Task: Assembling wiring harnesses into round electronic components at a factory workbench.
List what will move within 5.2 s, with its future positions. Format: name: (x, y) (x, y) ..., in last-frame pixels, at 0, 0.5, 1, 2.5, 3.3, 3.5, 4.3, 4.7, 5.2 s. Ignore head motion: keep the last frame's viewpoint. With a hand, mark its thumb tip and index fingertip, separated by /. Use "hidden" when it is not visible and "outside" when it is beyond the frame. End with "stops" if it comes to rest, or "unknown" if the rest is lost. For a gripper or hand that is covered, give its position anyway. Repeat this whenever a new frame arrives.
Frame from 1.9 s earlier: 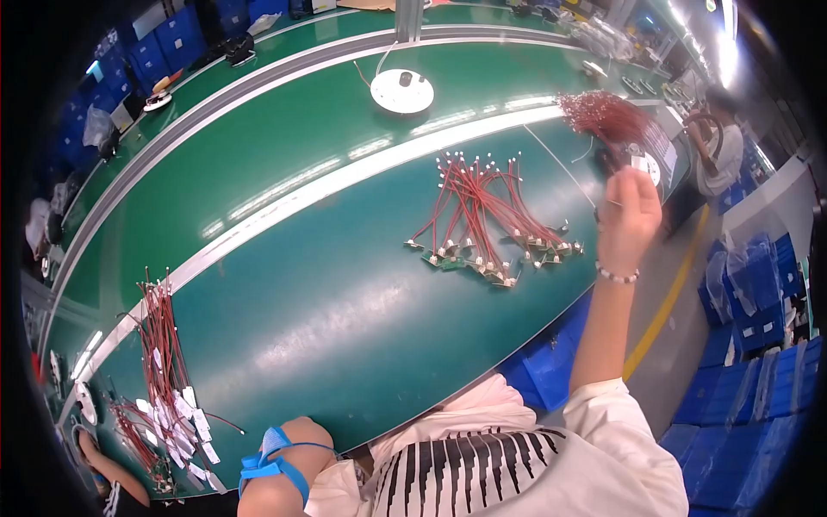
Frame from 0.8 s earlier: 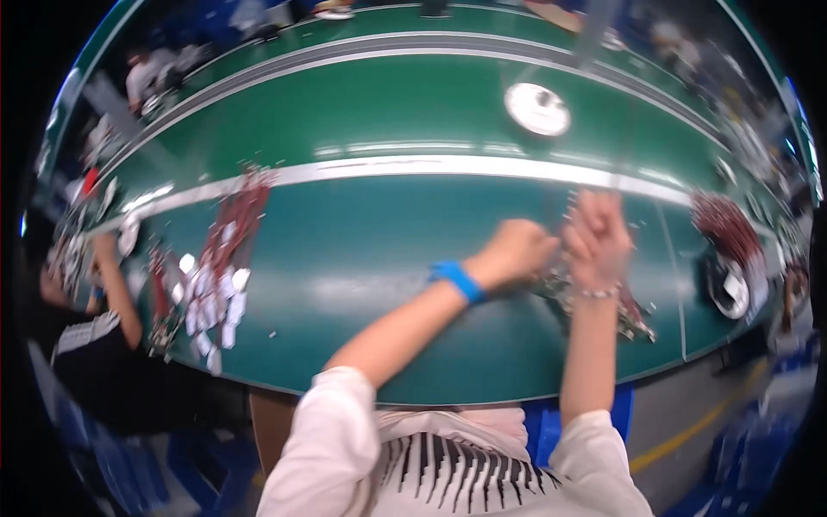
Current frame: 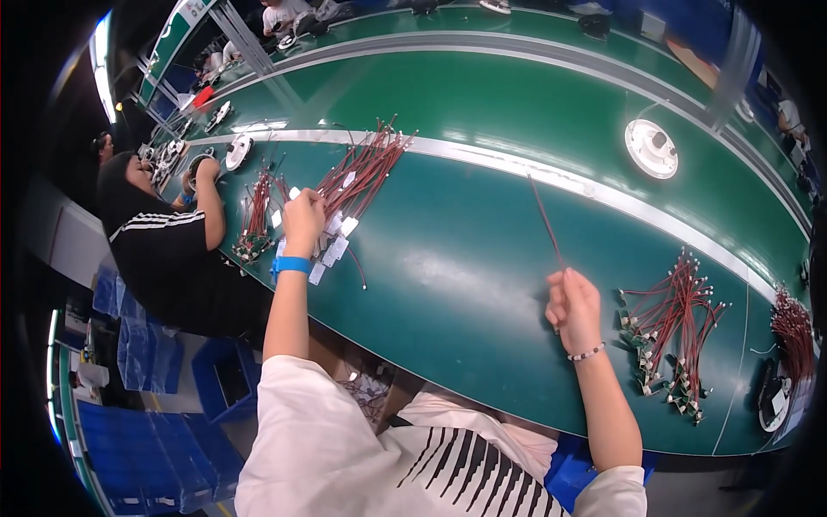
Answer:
white round motor assembly: (651, 149) (651, 149) (651, 149) (597, 124) (563, 295) (574, 284) (542, 301) (562, 305) (559, 308)
red wire with green circuit board: (553, 242) (591, 240) (624, 252) (603, 279) (597, 250) (610, 254) (611, 257) (626, 310) (599, 311)
red wire with white tag: (323, 196) (475, 202) (589, 319) (599, 304) (591, 278) (603, 274) (603, 287) (629, 316) (601, 314)
left hand: (322, 199)/(318, 200) (467, 223)/(476, 214) (549, 360)/(549, 351) (570, 129)/(571, 126) (557, 250)/(557, 243) (527, 244)/(536, 238) (496, 258)/(502, 255) (530, 275)/(539, 281) (537, 280)/(546, 288)
right hand: (570, 269)/(553, 280) (586, 263)/(567, 256) (626, 260)/(621, 240) (608, 260)/(590, 269) (603, 245)/(590, 251) (613, 247)/(596, 256) (614, 249)/(599, 249) (629, 320)/(629, 309) (608, 323)/(610, 323)

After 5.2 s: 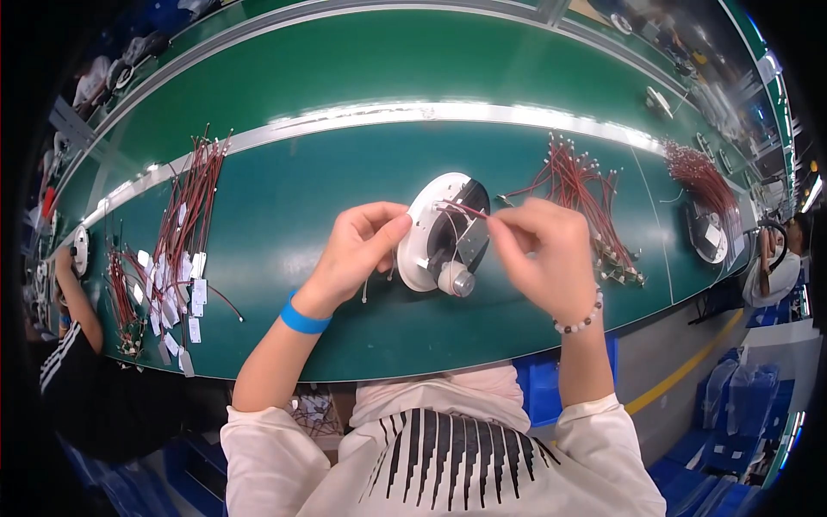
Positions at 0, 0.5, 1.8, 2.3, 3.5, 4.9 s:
white round motor assembly: (442, 234) (438, 232) (438, 233) (442, 239) (403, 265) (436, 279)
red wire with green circuit board: (485, 217) (470, 215) (456, 193) (453, 207) (441, 270) (426, 258)
red wire with white tag: (488, 220) (474, 217) (471, 204) (470, 217) (446, 276) (431, 250)
left hand: (406, 216)/(419, 221) (402, 212)/(417, 215) (404, 207)/(416, 202) (407, 220)/(421, 211) (386, 231)/(394, 233) (263, 163)/(263, 137)
right hand: (501, 225)/(503, 224) (486, 223)/(483, 219) (481, 196)/(472, 184) (468, 212)/(466, 207) (419, 205)/(422, 217) (440, 208)/(437, 226)

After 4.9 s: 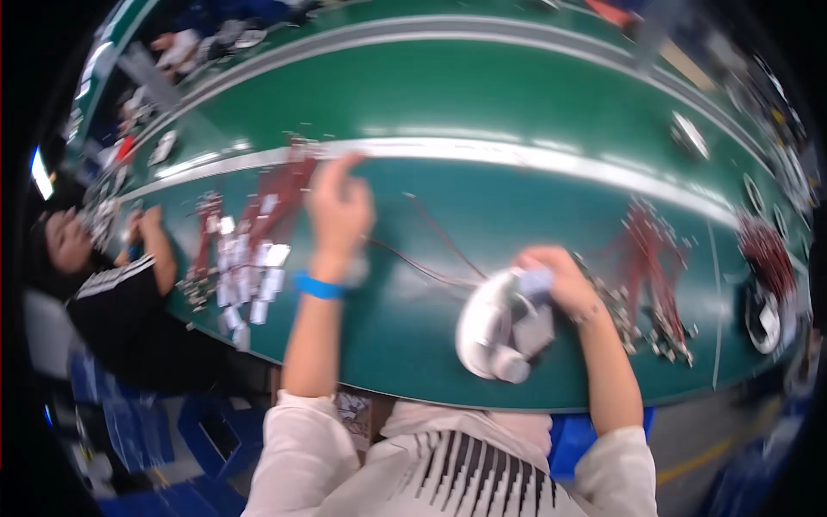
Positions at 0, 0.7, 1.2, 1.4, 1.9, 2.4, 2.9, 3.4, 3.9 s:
white round motor assembly: (501, 323) (424, 355) (185, 185) (203, 192) (169, 192) stops
left hand: (359, 181)/(362, 156) (460, 318)/(456, 314) (217, 190)/(206, 193) (222, 199)/(223, 201) (256, 176)/(249, 170) (485, 213)/(478, 218) (481, 222)/(478, 223) (475, 220)/(473, 221) (483, 215)/(482, 217)
right hand: (521, 259)/(515, 276) (537, 250)/(523, 275) (516, 271)/(519, 284) (516, 272)/(520, 283) (513, 261)/(518, 274) (484, 236)/(494, 238) (484, 242)/(499, 245) (484, 232)/(487, 217) (687, 308)/(721, 277)

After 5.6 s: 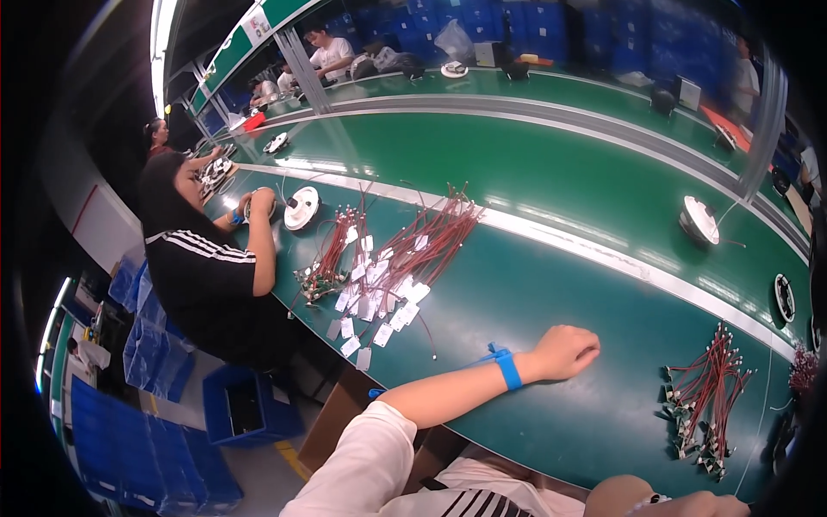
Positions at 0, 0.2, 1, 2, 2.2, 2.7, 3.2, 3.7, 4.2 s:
red wire with white tag: hidden hidden hidden hidden hidden hidden (433, 243) (415, 216) (502, 254)
left hand: (595, 352)/(592, 352) (597, 352)/(595, 351) (465, 248)/(460, 234) (426, 243)/(425, 244) (430, 229)/(428, 228) (450, 245)/(441, 242) (440, 245)/(436, 244) (419, 217)/(416, 217) (491, 250)/(504, 258)

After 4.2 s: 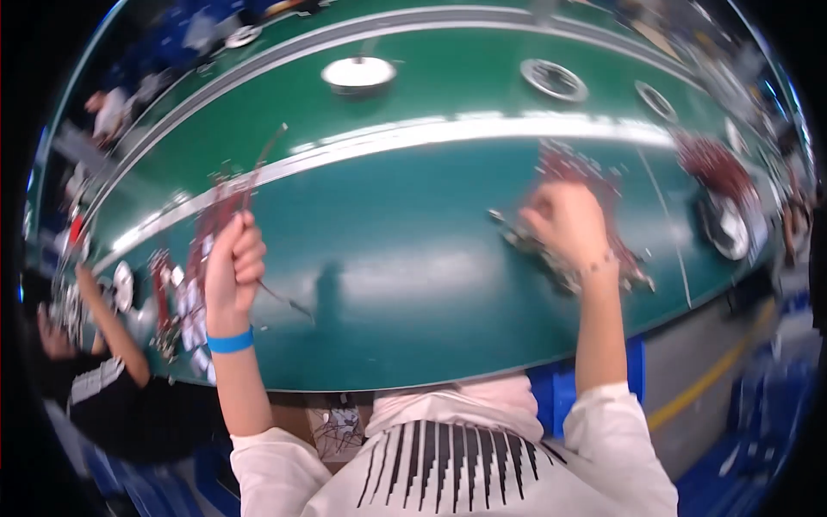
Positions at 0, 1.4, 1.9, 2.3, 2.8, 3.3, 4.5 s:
white round motor assembly: (358, 75) (358, 75) (358, 75) (358, 75) (312, 72) (408, 212) (397, 263)
red wire with white tag: (246, 213) (440, 247) (411, 236) (477, 206) (478, 222) (472, 196) (455, 324)
red wire with green circuit board: (532, 207) (419, 263) (416, 224) (502, 193) (505, 216) (464, 191) (519, 329)
left hand: (235, 217)/(248, 216) (434, 247)/(453, 252) (403, 220)/(420, 234) (327, 95)/(320, 84) (287, 82)/(284, 87) (337, 174)/(347, 178) (362, 197)/(376, 202)
right hand: (533, 214)/(542, 211) (435, 301)/(415, 282) (451, 219)/(435, 206) (489, 185)/(479, 203) (473, 217)/(467, 223) (490, 204)/(472, 197) (449, 358)/(454, 355)

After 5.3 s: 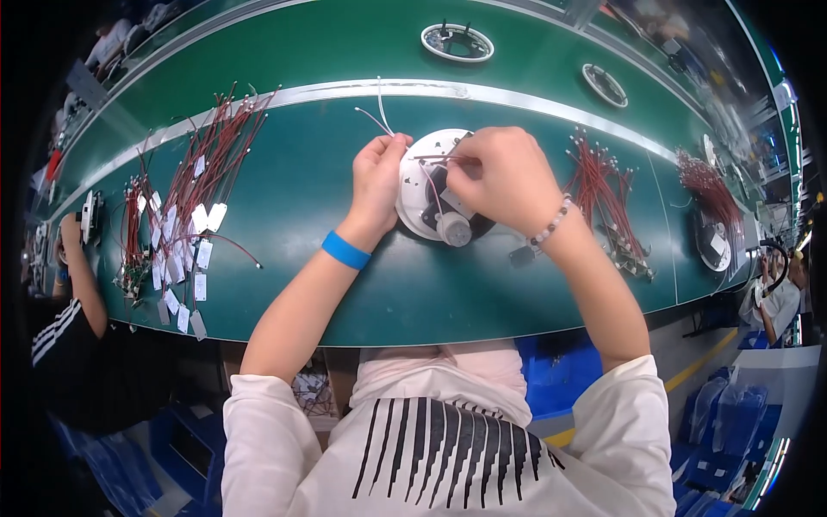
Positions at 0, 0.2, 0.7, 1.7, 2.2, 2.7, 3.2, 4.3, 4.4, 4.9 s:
white round motor assembly: (443, 186) (440, 185) (469, 179) (479, 170) (478, 168) (471, 163) (459, 163) (451, 195) (425, 175) (123, 131)
red wire with white tag: (463, 162) (445, 163) (458, 161) (481, 157) (473, 168) (478, 161) (477, 168) (454, 181) (443, 174) hidden
red wire with green circuit board: (455, 159) (439, 162) (452, 161) (475, 152) (467, 162) (469, 156) (466, 162) (450, 192) (439, 187) hidden
left hand: (402, 135)/(411, 143) (404, 137)/(413, 145) (422, 146)/(431, 144) (409, 149)/(424, 151) (410, 146)/(421, 146) (425, 149)/(422, 144) (400, 141)/(399, 137) (433, 176)/(430, 182) (419, 163)/(421, 162) (158, 133)/(157, 135)
right hand: (463, 167)/(465, 162) (453, 166)/(461, 166) (462, 163)/(466, 159) (478, 130)/(484, 130) (453, 145)/(461, 145) (460, 145)/(462, 139) (442, 130)/(435, 133) (466, 131)/(452, 146) (472, 128)/(457, 147) (458, 138)/(449, 155)

